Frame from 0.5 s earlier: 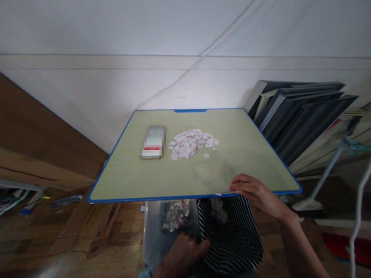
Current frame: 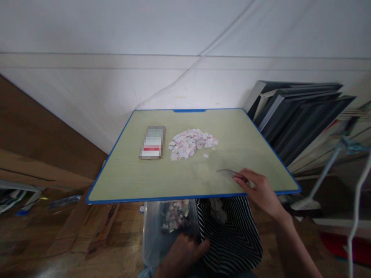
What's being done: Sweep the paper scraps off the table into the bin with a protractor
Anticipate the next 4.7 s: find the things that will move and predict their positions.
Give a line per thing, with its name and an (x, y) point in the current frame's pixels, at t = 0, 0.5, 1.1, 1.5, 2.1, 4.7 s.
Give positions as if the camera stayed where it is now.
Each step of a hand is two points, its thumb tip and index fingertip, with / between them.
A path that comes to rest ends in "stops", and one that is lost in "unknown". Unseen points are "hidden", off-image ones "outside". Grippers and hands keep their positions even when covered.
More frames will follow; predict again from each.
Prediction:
clear plastic protractor: (228, 173) (197, 165) (174, 168) (170, 187) (171, 191) (238, 184)
white paper scrap: (206, 156) (206, 156) (206, 156) (206, 156) (206, 156) (223, 194)
right hand: (235, 179)/(234, 183) (201, 170)/(201, 175) (179, 170)/(180, 173) (175, 187)/(178, 190) (178, 191)/(181, 195) (241, 181)/(248, 190)

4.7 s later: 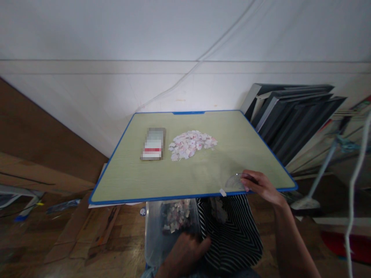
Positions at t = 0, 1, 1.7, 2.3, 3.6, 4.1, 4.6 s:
clear plastic protractor: (237, 182) (218, 150) (212, 146) (215, 152) (223, 163) (223, 157) (218, 154)
small bunch of white paper scraps: hidden hidden hidden (206, 154) (210, 165) (217, 164) (217, 164)
right hand: (240, 179)/(246, 188) (221, 152)/(221, 157) (217, 149)/(216, 153) (219, 153)/(222, 158) (229, 160)/(232, 166) (228, 157)/(230, 164) (223, 155)/(226, 162)

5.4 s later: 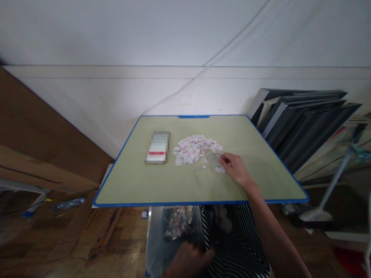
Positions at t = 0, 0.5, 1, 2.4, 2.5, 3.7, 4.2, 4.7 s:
clear plastic protractor: (215, 159) (223, 163) (220, 162) (221, 170) (224, 164) (222, 168) (225, 168) (227, 170)
small bunch of white paper scraps: (220, 169) (223, 170) (223, 171) (223, 171) (223, 171) (223, 171) (223, 171) (224, 175)
right hand: (220, 159)/(222, 165) (230, 164)/(233, 170) (224, 164)/(227, 170) (228, 169)/(230, 176) (229, 168)/(231, 174) (227, 169)/(231, 175) (231, 168)/(234, 175) (235, 171)/(233, 174)

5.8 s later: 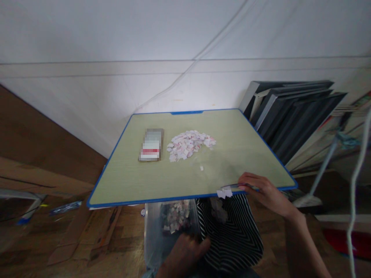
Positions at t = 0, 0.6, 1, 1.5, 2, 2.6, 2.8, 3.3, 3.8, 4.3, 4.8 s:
clear plastic protractor: (232, 186) (233, 178) (238, 182) (240, 191) (236, 189) (237, 185) (238, 191) (234, 187) (234, 185) (234, 190) (216, 185)
small bunch of white paper scraps: (224, 192) (222, 181) (222, 184) (223, 188) (220, 186) (220, 187) (220, 188) (219, 185) stops
right hand: (239, 187)/(240, 192) (241, 180)/(239, 183) (247, 186)/(246, 189) (247, 193)/(247, 196) (245, 191)/(245, 194) (245, 189)/(244, 191) (245, 191)/(245, 193) (243, 190)/(241, 192) (243, 188)/(241, 190) (241, 191)/(241, 194) (222, 186)/(222, 189)

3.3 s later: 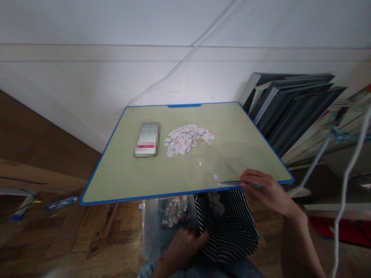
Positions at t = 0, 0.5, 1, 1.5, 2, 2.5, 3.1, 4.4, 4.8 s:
clear plastic protractor: (232, 182) (232, 180) (232, 185) (215, 181) (232, 178) (236, 173) (232, 186) (230, 164) (217, 170)
small bunch of white paper scraps: (218, 181) (219, 179) (220, 179) (220, 180) (220, 182) (222, 189) hidden hidden hidden
right hand: (241, 185)/(240, 187) (242, 183)/(239, 185) (240, 186)/(239, 189) (220, 181)/(221, 184) (240, 181)/(237, 182) (241, 173)/(244, 180) (239, 185)/(242, 191) (235, 165)/(238, 171) (224, 169)/(226, 175)

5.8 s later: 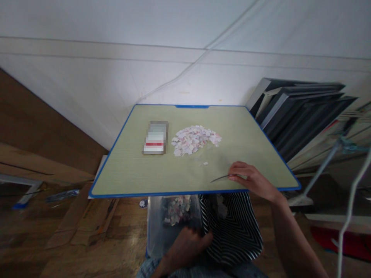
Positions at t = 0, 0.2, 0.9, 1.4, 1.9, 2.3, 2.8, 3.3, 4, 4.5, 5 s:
clear plastic protractor: (222, 178) (227, 184) (171, 185) (235, 168) (218, 169) (187, 170) (173, 175) (201, 178) (189, 185) (191, 186) (218, 160)
right hand: (228, 177)/(228, 182) (233, 183)/(234, 189) (175, 186)/(178, 186) (240, 169)/(241, 173) (223, 170)/(223, 175) (193, 172)/(195, 176) (179, 176)/(181, 180) (209, 176)/(211, 182) (194, 183)/(197, 188) (198, 186)/(201, 191) (224, 161)/(225, 164)

